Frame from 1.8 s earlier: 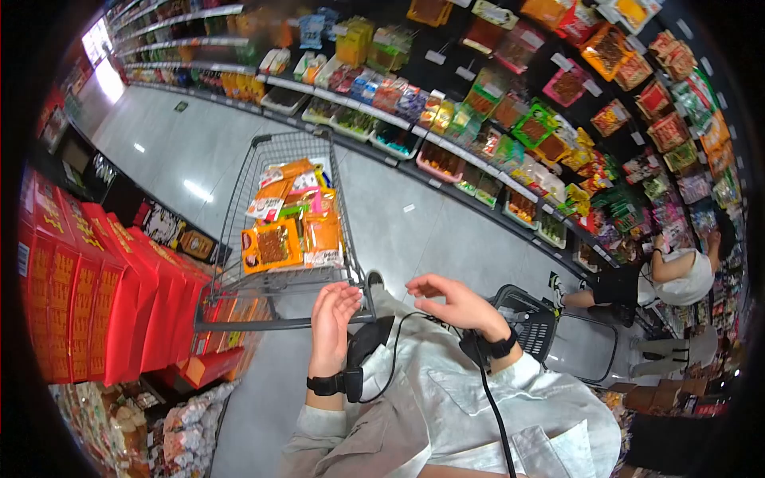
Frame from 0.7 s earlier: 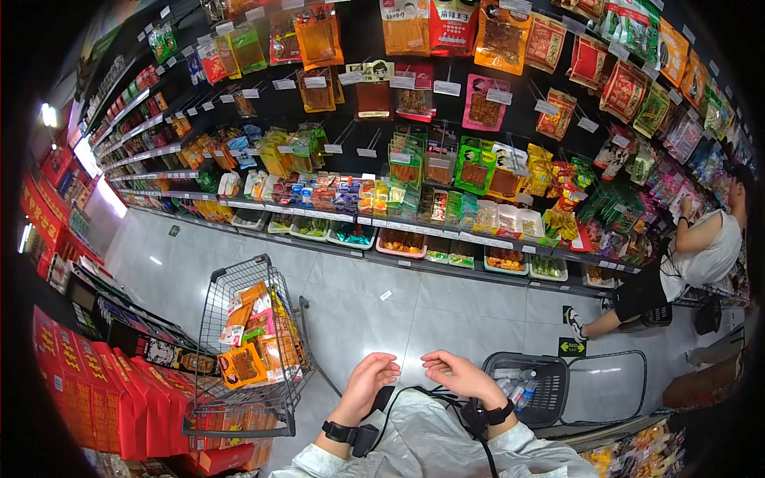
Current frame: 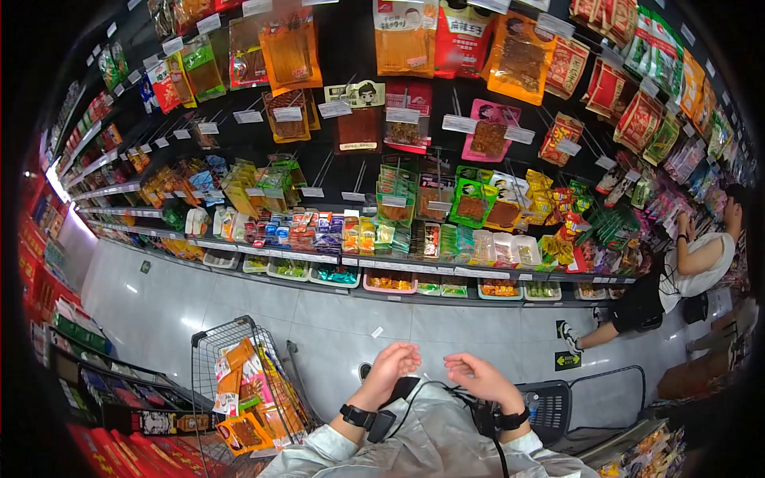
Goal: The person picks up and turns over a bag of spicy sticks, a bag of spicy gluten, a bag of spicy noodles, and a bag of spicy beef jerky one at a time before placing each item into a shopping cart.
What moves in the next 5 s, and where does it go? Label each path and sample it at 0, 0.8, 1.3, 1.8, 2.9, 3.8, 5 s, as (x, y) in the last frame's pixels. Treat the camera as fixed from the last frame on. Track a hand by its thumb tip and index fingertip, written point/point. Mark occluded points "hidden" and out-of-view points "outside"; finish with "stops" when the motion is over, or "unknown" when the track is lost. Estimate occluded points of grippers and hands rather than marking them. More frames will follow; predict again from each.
white and orange bag of spicy sticks: (405, 36) (405, 36) (405, 36) (395, 37) (416, 195) (414, 317) outside
left hand: (408, 348)/(416, 349) (366, 108)/(362, 101) (388, 59)/(373, 58) (365, 50)/(372, 50) (422, 259)/(408, 209) (428, 358)/(411, 336) outside
right hand: (450, 377)/(447, 361) (421, 102)/(433, 84) (423, 71)/(439, 61) (415, 59)/(419, 51) (441, 259)/(448, 239) (459, 341)/(450, 327) outside

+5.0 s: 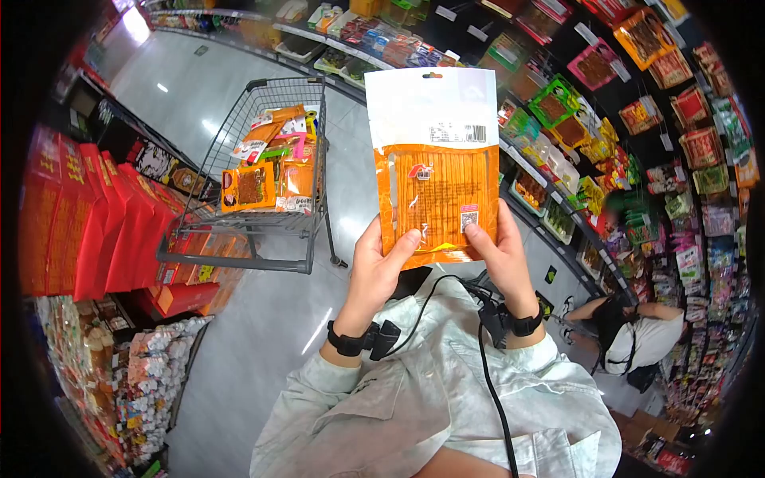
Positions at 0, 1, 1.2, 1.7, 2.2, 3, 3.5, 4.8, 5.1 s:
white and orange bag of spicy sticks: (435, 165) (406, 212) (412, 205) (407, 197) (318, 240) (281, 194) (281, 148) stops
left hand: (414, 229)/(415, 211) (516, 301)/(500, 269) (513, 301)/(489, 265) (450, 323)/(400, 280) (306, 359)/(284, 321) (210, 211)/(226, 195) (253, 219)/(268, 208) (502, 162)/(505, 165) (502, 107)/(505, 111)
right hand: (469, 224)/(472, 198) (538, 276)/(534, 254) (537, 279)/(535, 258) (481, 305)/(481, 274) (319, 397)/(285, 354) (283, 174)/(278, 141) (322, 204)/(316, 186) (557, 191)/(552, 180) (581, 149)/(579, 142)

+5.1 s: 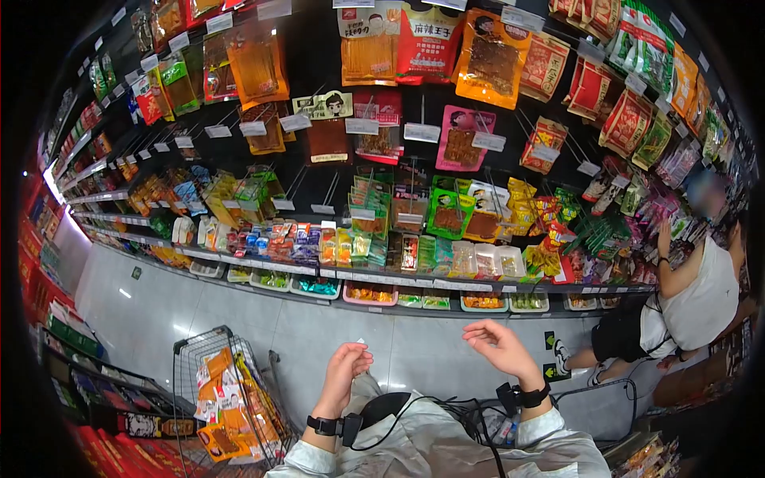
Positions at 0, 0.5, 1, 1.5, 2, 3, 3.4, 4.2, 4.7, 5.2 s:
orange bag of brown spicy skewers: (493, 59) (493, 59) (493, 59) (498, 62) (502, 64) (459, 137) (416, 182) (422, 299) (373, 380) (362, 450)
left hand: (358, 350)/(365, 348) (347, 204)/(355, 205) (441, 99)/(437, 92) (481, 85)/(475, 81) (478, 85)/(477, 79) (416, 169)/(419, 155) (411, 204)/(435, 204) (423, 335)/(468, 325) (364, 422)/(373, 397) (320, 465)/(338, 450)
right hand: (472, 342)/(468, 330) (458, 170)/(458, 166) (505, 107)/(519, 99) (522, 99)/(520, 94) (523, 103)/(528, 95) (451, 210)/(458, 191) (424, 257)/(420, 202) (470, 322)/(454, 307) (419, 402)/(409, 393) (416, 439)/(403, 430)

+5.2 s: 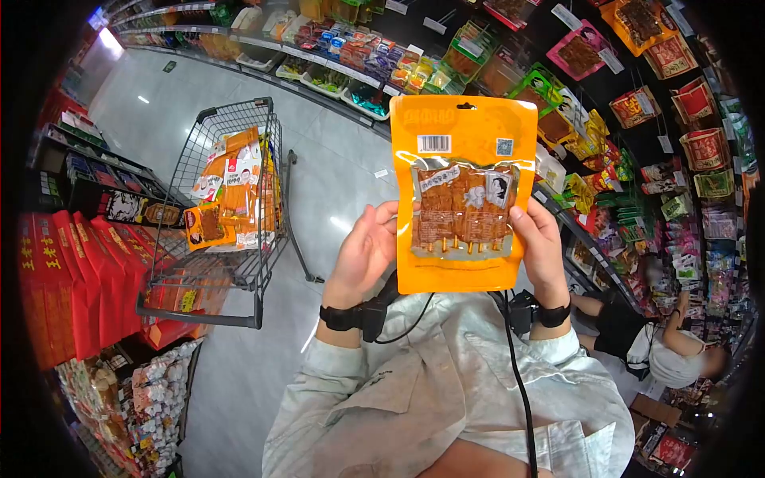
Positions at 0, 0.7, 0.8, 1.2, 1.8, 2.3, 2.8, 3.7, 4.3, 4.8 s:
orange bag of brown spicy skewers: (461, 195) (435, 221) (431, 227) (428, 233) (396, 204) (309, 218) (250, 233) (212, 220) stops
left hand: (383, 212)/(412, 201) (478, 267)/(476, 252) (485, 270)/(483, 255) (484, 277)/(480, 260) (384, 295)/(363, 251) (266, 287)/(246, 254) (197, 231)/(191, 225) (172, 224)/(181, 214) (242, 283)/(250, 277) (325, 263)/(334, 259)
right hand: (513, 211)/(497, 200) (530, 235)/(518, 230) (532, 238)/(518, 232) (529, 242)/(516, 235) (413, 241)/(405, 227) (262, 267)/(248, 251) (221, 185)/(220, 180) (212, 158)/(205, 152) (295, 266)/(286, 254) (402, 279)/(393, 262)

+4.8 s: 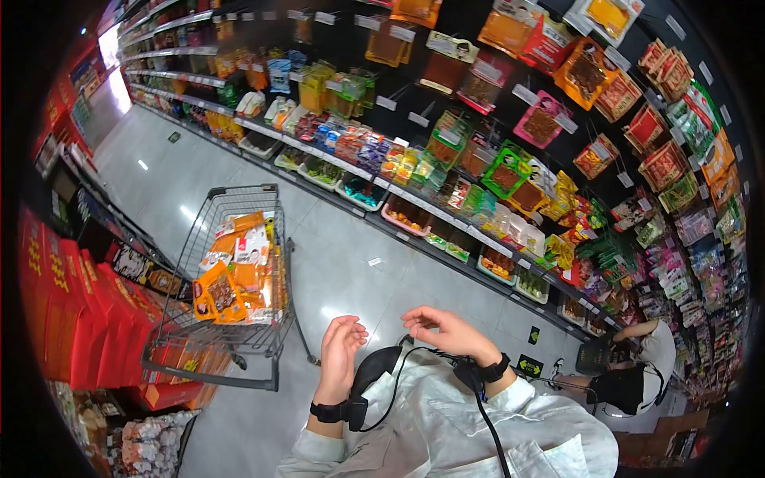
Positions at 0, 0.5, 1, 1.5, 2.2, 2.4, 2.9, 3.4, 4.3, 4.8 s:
white and orange bag of spicy sticks: (510, 26) (510, 26) (510, 26) (510, 26) (510, 26) (510, 26) (510, 25) (505, 23) (483, 65) (478, 111)
left hand: (348, 323)/(355, 320) (450, 267)/(456, 267) (465, 233)/(469, 234) (443, 144)/(447, 147) (479, 35)/(478, 34) (486, 25)/(478, 23) (495, 31)/(494, 34) (485, 15)/(485, 22) (454, 75)/(458, 74) (463, 124)/(457, 120)
right hand: (415, 331)/(406, 319) (496, 284)/(487, 276) (509, 253)/(502, 245) (508, 165)/(504, 160) (505, 50)/(514, 48) (512, 45)/(520, 46) (515, 48)/(521, 50) (515, 48)/(519, 48) (486, 99)/(494, 93) (483, 147)/(488, 139)

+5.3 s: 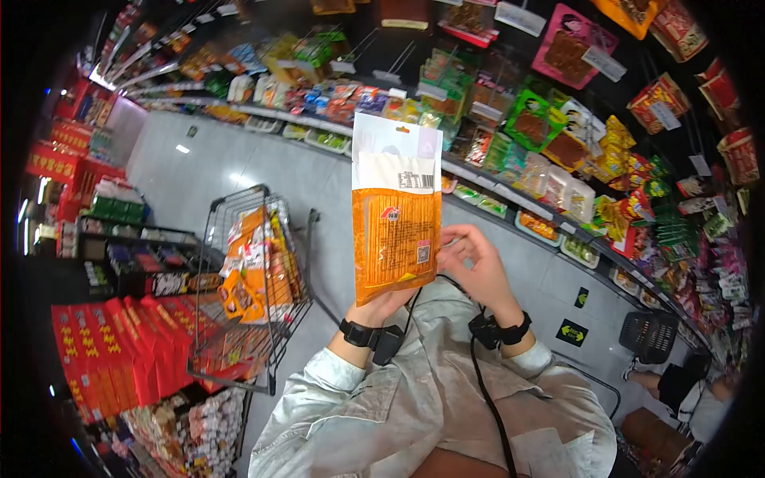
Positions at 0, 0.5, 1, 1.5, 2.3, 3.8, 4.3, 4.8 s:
white and orange bag of spicy sticks: (396, 207) (341, 320) (280, 425) (292, 434) (374, 388) (260, 392) (244, 372) (179, 338)
left hand: (389, 238)/(425, 228) (335, 340)/(387, 327) (297, 430)/(322, 422) (310, 435)/(323, 433) (384, 404)/(411, 389) (276, 409)/(272, 395) (246, 396)/(247, 379) (200, 373)/(204, 359)
right hand: (442, 259)/(443, 232) (382, 341)/(372, 311) (309, 438)/(304, 420) (315, 450)/(312, 434) (406, 391)/(397, 384) (285, 412)/(283, 398) (257, 381)/(256, 355) (203, 337)/(196, 317)

